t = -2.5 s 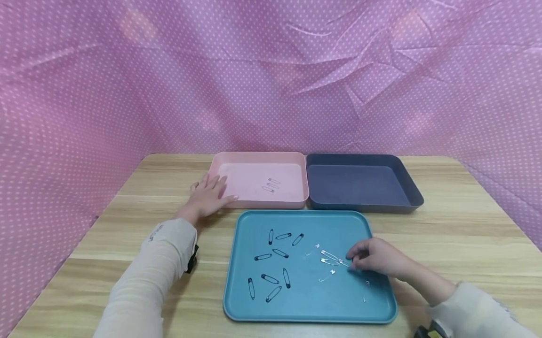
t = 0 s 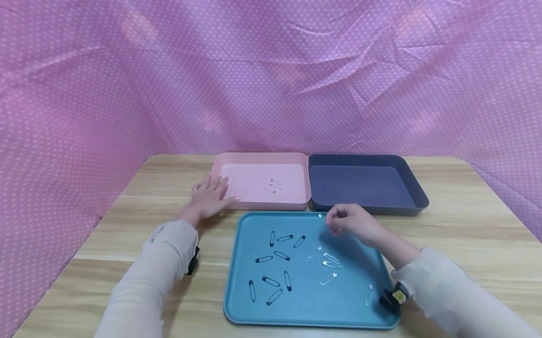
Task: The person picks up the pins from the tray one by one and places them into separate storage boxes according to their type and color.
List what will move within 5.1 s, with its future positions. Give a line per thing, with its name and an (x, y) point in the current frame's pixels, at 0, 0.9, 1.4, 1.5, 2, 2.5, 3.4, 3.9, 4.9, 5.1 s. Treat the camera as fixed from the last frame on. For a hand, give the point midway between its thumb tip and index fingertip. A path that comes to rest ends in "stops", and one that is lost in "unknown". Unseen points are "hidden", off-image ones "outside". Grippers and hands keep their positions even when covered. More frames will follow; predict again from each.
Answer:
silver safety pin: (324, 218) (301, 194) (290, 182) (288, 180) (276, 180) (272, 181) (261, 186) stops
right hand: (323, 223) (300, 199) (289, 187) (287, 186) (278, 182) (273, 182) (263, 183) (262, 181) (267, 179) (271, 182)

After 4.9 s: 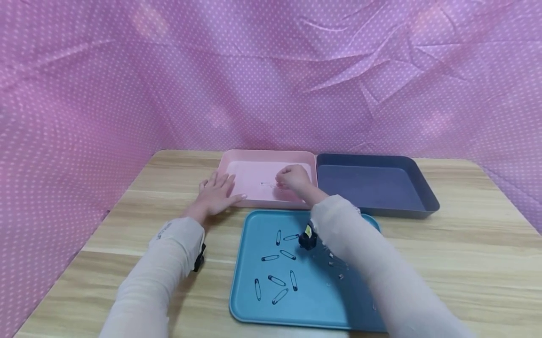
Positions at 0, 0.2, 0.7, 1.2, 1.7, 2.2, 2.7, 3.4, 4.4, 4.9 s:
silver safety pin: (376, 299) (376, 299) (376, 299) (376, 299) (376, 299) (376, 299) (376, 299) (376, 299) (375, 299) (369, 290)
right hand: (274, 178) (278, 180) (294, 188) (300, 201) (314, 219) (325, 233) (344, 247) (362, 273) (374, 298) (369, 289)

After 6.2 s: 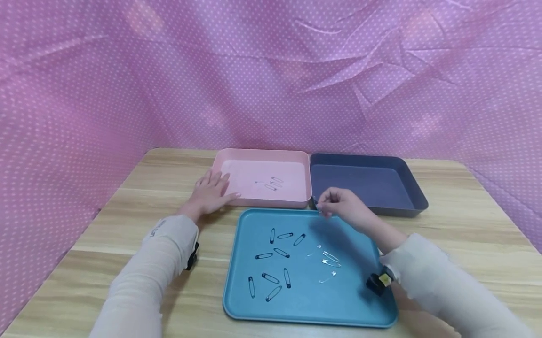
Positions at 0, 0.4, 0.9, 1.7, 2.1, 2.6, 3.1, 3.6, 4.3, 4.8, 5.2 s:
silver safety pin: (318, 208) (301, 196) (285, 186) (269, 185) (266, 187) stops
right hand: (315, 205) (299, 192) (283, 182) (267, 182) (264, 183) (264, 183) (267, 180) (277, 183) (290, 192) (303, 207) (317, 221)

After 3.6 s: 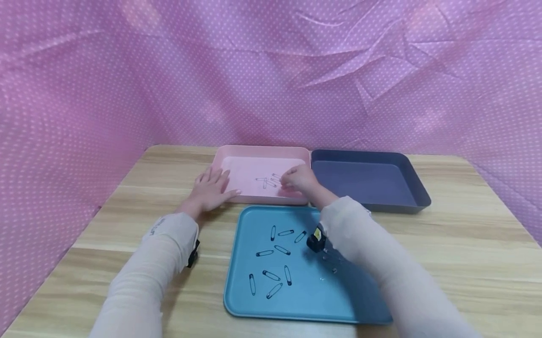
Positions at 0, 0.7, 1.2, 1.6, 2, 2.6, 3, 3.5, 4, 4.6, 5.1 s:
silver safety pin: (332, 254) (332, 254) (332, 254) (332, 254) (332, 254) (332, 254) (331, 254) (330, 254) (330, 252) (329, 244) (318, 223)
right hand: (278, 180) (291, 189) (304, 204) (319, 218) (325, 235) (328, 249) (329, 254) (328, 254) (329, 252) (327, 244) (316, 223)

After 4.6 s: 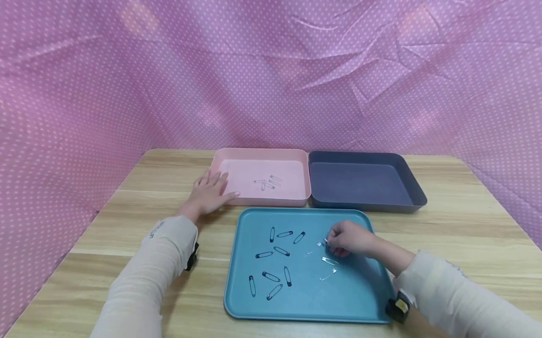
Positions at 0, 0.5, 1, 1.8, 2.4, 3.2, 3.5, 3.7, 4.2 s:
silver safety pin: (327, 243) (316, 222) (307, 196) (285, 175) (273, 177) (262, 176) stops
right hand: (325, 243) (313, 222) (304, 198) (285, 177) (273, 174) (262, 176) (260, 175) (261, 175) (268, 173)

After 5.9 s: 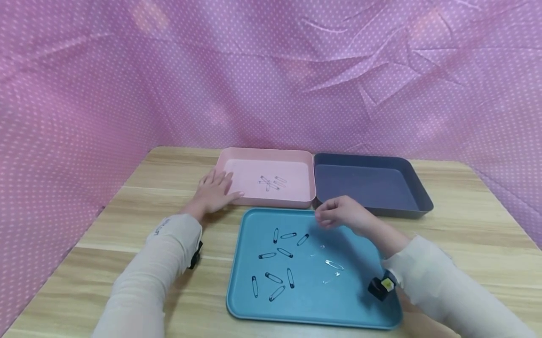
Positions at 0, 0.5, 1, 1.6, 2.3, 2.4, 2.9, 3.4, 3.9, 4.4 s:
silver safety pin: (317, 251) (317, 251) (317, 251) (317, 251) (324, 240) (323, 239) (310, 227) (293, 207) (286, 187) (280, 179)
right hand: (312, 216) (316, 232) (315, 241) (317, 244) (324, 239) (324, 238) (314, 229) (294, 210) (287, 189) (282, 179)

